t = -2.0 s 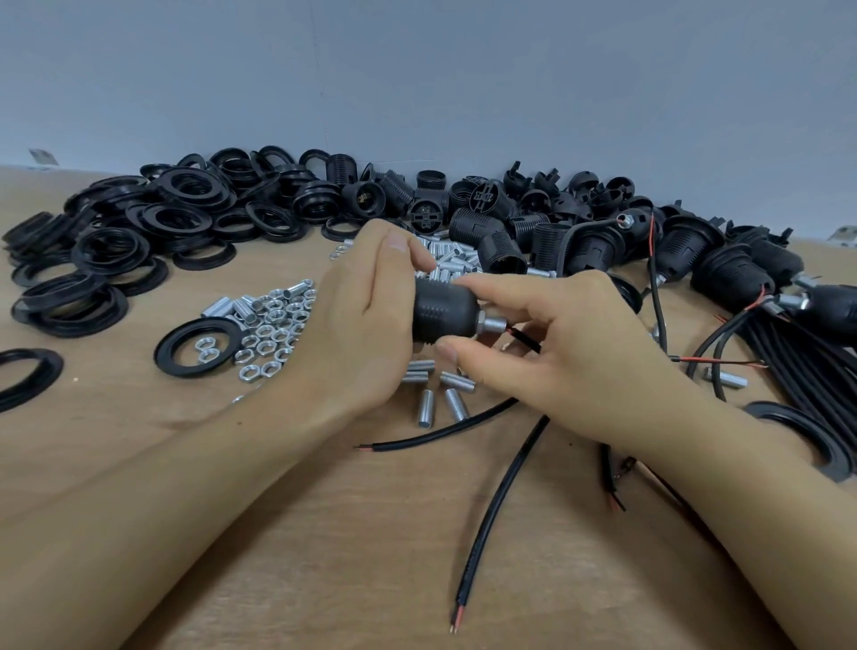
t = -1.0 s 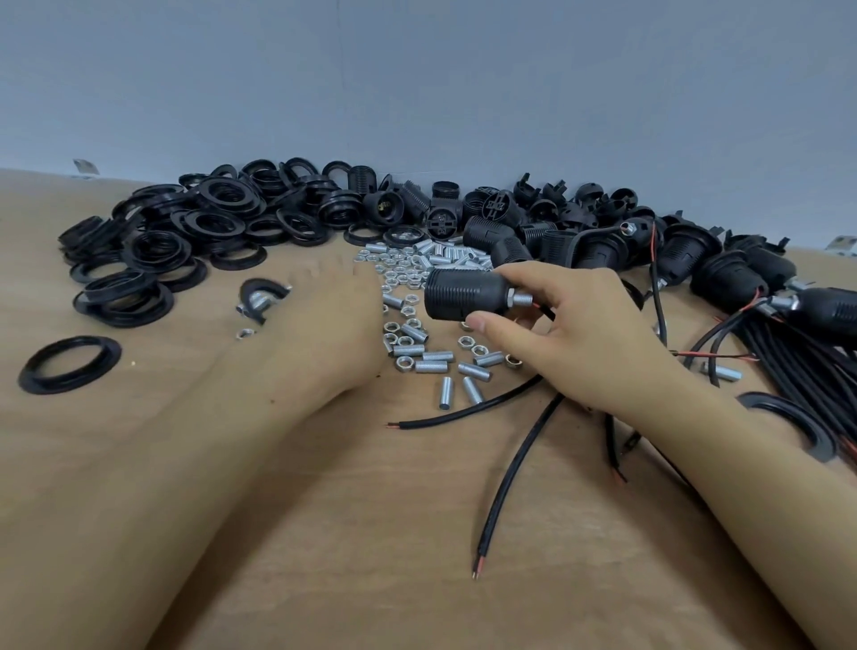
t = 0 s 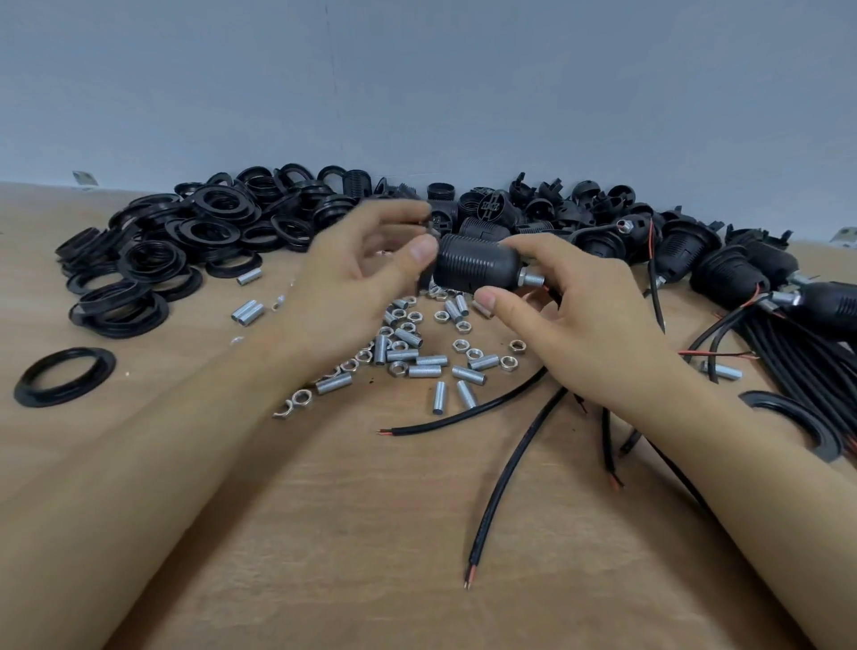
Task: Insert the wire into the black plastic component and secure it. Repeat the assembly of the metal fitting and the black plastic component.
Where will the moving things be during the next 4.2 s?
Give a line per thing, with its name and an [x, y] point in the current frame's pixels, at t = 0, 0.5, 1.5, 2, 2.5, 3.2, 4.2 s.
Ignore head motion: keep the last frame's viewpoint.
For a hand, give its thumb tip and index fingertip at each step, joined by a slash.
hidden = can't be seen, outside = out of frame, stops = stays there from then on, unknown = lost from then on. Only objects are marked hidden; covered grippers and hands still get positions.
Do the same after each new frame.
black lamp socket with cable: [475, 265] [473, 267] [470, 278] [472, 273] [472, 281] [658, 182] [650, 269]
black plastic ring: [428, 260] [434, 259] [433, 273] [438, 267] [440, 280] [632, 173] [634, 254]
left hand: [432, 247]/[430, 217] [433, 264]/[445, 224] [306, 157]/[385, 187] [281, 153]/[381, 186] [331, 169]/[419, 201] [374, 219]/[420, 210] [414, 311]/[431, 310]
right hand: [482, 292]/[490, 252] [484, 291]/[489, 281] [482, 272]/[486, 309] [485, 267]/[483, 301] [497, 270]/[477, 292] [658, 189]/[676, 180] [493, 321]/[476, 326]

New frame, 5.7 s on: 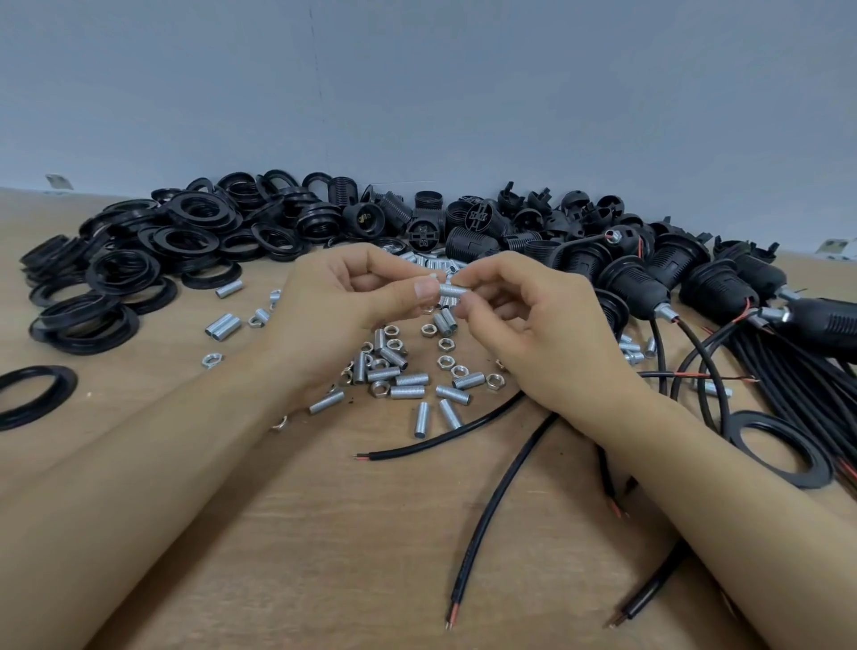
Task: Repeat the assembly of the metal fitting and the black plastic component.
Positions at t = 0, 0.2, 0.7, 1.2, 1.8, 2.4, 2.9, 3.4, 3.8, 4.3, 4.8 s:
threaded metal tube: [454, 291] [457, 277] [450, 283] [452, 280] [444, 288] [449, 284] [454, 281] [456, 280] [456, 286] [565, 230] [527, 261]
metal hex nut: [437, 285] [438, 279] [437, 280] [442, 278] [428, 288] [444, 284] [445, 281] [450, 280] [452, 286] [562, 229] [524, 260]
left hand: [438, 289]/[427, 281] [433, 296]/[434, 284] [432, 270]/[447, 282] [434, 283]/[446, 289] [438, 317]/[434, 280] [442, 288]/[445, 290] [373, 212]/[415, 233] [332, 180]/[420, 232] [354, 197]/[423, 235] [409, 293]/[408, 282] [387, 313]/[394, 310]
right hand: [463, 299]/[453, 287] [470, 284]/[462, 267] [463, 289]/[454, 269] [466, 283]/[459, 266] [459, 289]/[455, 272] [465, 285]/[456, 275] [465, 283]/[460, 272] [472, 280]/[462, 272] [472, 282]/[463, 277] [576, 231]/[575, 228] [538, 264]/[536, 259]

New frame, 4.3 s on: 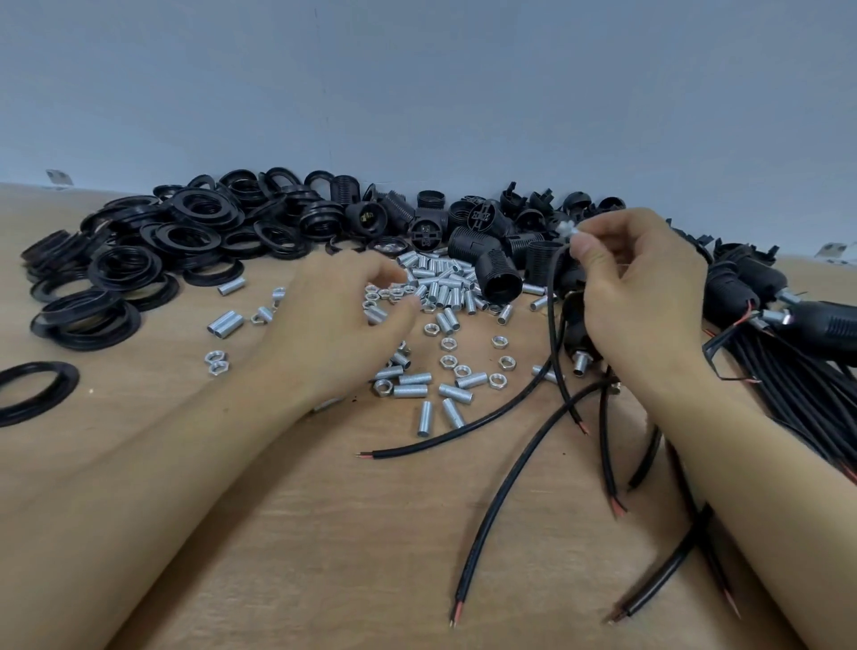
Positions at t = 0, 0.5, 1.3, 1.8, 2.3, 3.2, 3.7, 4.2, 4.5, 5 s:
threaded metal tube: [568, 230] [530, 261] [518, 272] [574, 235] [581, 232] [643, 209] [624, 221] [605, 221] [669, 205] [568, 229]
metal hex nut: [565, 229] [527, 260] [515, 272] [571, 233] [578, 230] [642, 207] [623, 219] [603, 219] [668, 204] [566, 227]
black plastic socket cap: hidden hidden hidden hidden hidden hidden hidden hidden [559, 203] [423, 230]
left hand: [411, 292]/[411, 281] [389, 312]/[396, 309] [355, 290]/[347, 300] [402, 228]/[399, 227] [447, 220]/[432, 231] [493, 214]/[494, 213] [569, 233]/[556, 240] [568, 239]/[567, 241] [538, 194]/[546, 210] [404, 231]/[407, 232]
right hand: [579, 232]/[578, 229] [541, 264]/[539, 259] [528, 277]/[526, 269] [579, 244]/[584, 234] [585, 242]/[591, 233] [649, 213]/[661, 206] [629, 225]/[640, 218] [607, 228]/[616, 221] [675, 213]/[687, 206] [579, 229]/[584, 220]

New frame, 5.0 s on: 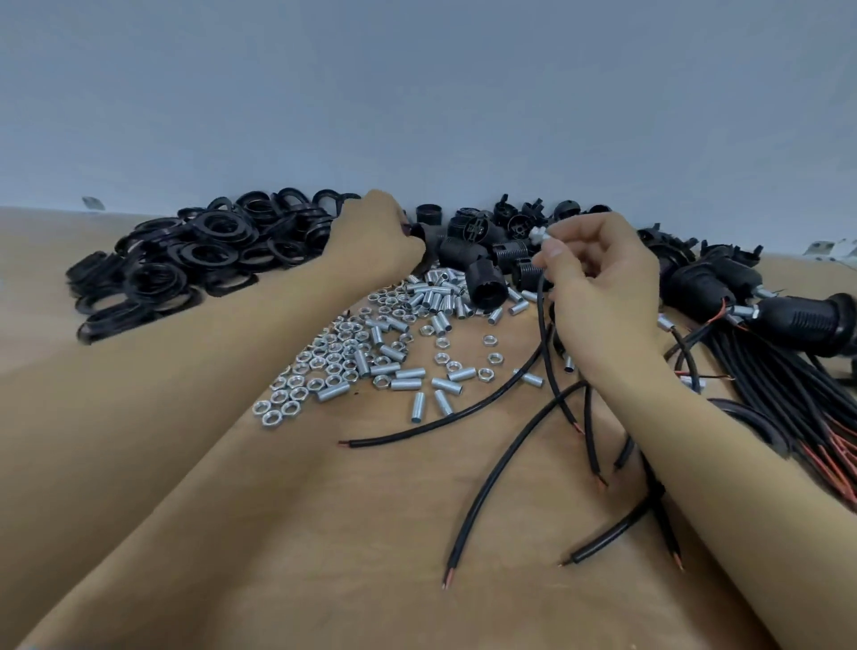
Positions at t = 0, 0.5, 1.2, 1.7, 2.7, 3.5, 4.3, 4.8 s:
threaded metal tube: [541, 237] [466, 267] [446, 289] [443, 293] [445, 290] [455, 295] [462, 289] [466, 292]
metal hex nut: [538, 236] [461, 266] [438, 288] [439, 293] [441, 291] [451, 294] stops
black plastic socket cap: [418, 241] [425, 267] [419, 293] [420, 292] [419, 287] [429, 289] stops
left hand: [400, 243]/[404, 243] [431, 224]/[445, 257] [402, 256]/[436, 272] [414, 263]/[429, 265] [408, 272]/[427, 264] [414, 261]/[435, 256] [420, 269]/[436, 257] [428, 277]/[441, 260]
right hand: [551, 237]/[553, 229] [475, 266]/[477, 259] [453, 296]/[448, 280] [452, 288]/[441, 288] [451, 288]/[451, 328] [465, 291]/[475, 332] [457, 298]/[461, 289] [473, 258]/[467, 333]

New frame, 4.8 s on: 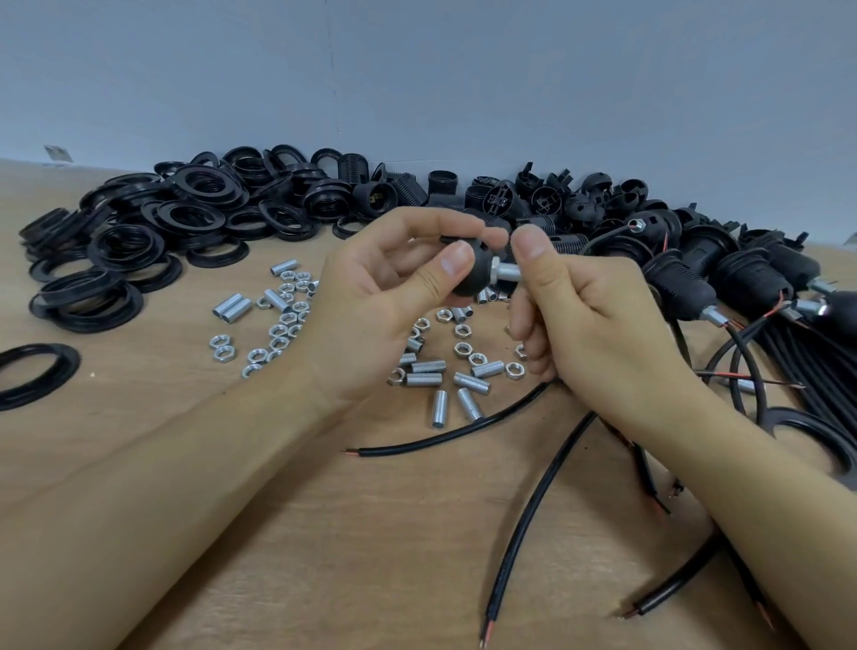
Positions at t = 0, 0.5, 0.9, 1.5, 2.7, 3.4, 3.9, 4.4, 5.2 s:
threaded metal tube: [508, 272] [496, 257] [492, 266] [506, 275] [514, 279] [511, 272] [476, 240] [462, 231] hidden
metal hex nut: [494, 271] [483, 257] [488, 266] [500, 275] [507, 279] [508, 272] [466, 244] [457, 241] hidden
black plastic socket cap: [470, 267] [457, 258] [464, 265] [478, 272] [480, 276] [483, 272] [444, 256] [450, 266] [430, 244]
black cable with socket cap: hidden hidden hidden hidden hidden hidden [588, 364] [588, 364] [655, 174]
left hand: [461, 252]/[478, 232] [451, 246]/[464, 227] [456, 252]/[469, 233] [479, 267]/[482, 239] [487, 292]/[485, 245] [489, 287]/[486, 246] [463, 249]/[442, 220] [462, 271]/[432, 234] [423, 204]/[439, 226]
right hand: [522, 230]/[506, 323] [494, 251]/[489, 286] [498, 249]/[495, 286] [511, 242]/[513, 308] [512, 239]/[537, 318] [514, 242]/[520, 302] [568, 210]/[552, 270] [588, 263]/[604, 284] [644, 167]/[627, 151]

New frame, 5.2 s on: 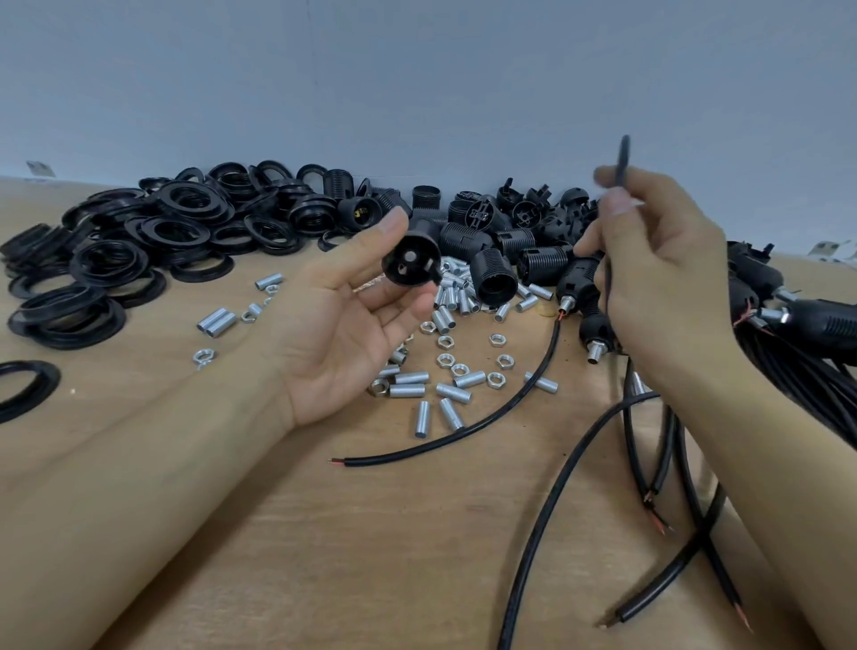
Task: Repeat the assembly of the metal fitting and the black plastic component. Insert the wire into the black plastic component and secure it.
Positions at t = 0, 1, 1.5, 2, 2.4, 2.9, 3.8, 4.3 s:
black plastic socket cap: [411, 259] [382, 251] [389, 251] [395, 255] [393, 254] [430, 283] [441, 273] [433, 274]
black cable with socket cap: [617, 194] [643, 227] [725, 327] [725, 327] [725, 327] hidden hidden hidden
black two-core wire: hidden hidden hidden [756, 397] [812, 157] [606, 189] [515, 289] [596, 293]
left hand: [403, 221]/[420, 241] [378, 216]/[379, 231] [383, 219]/[387, 230] [389, 228]/[387, 235] [388, 229]/[385, 236] [419, 270]/[450, 260] [431, 256]/[454, 254] [424, 254]/[437, 261]
right hand: [612, 186]/[596, 171] [635, 265]/[626, 180] unknown

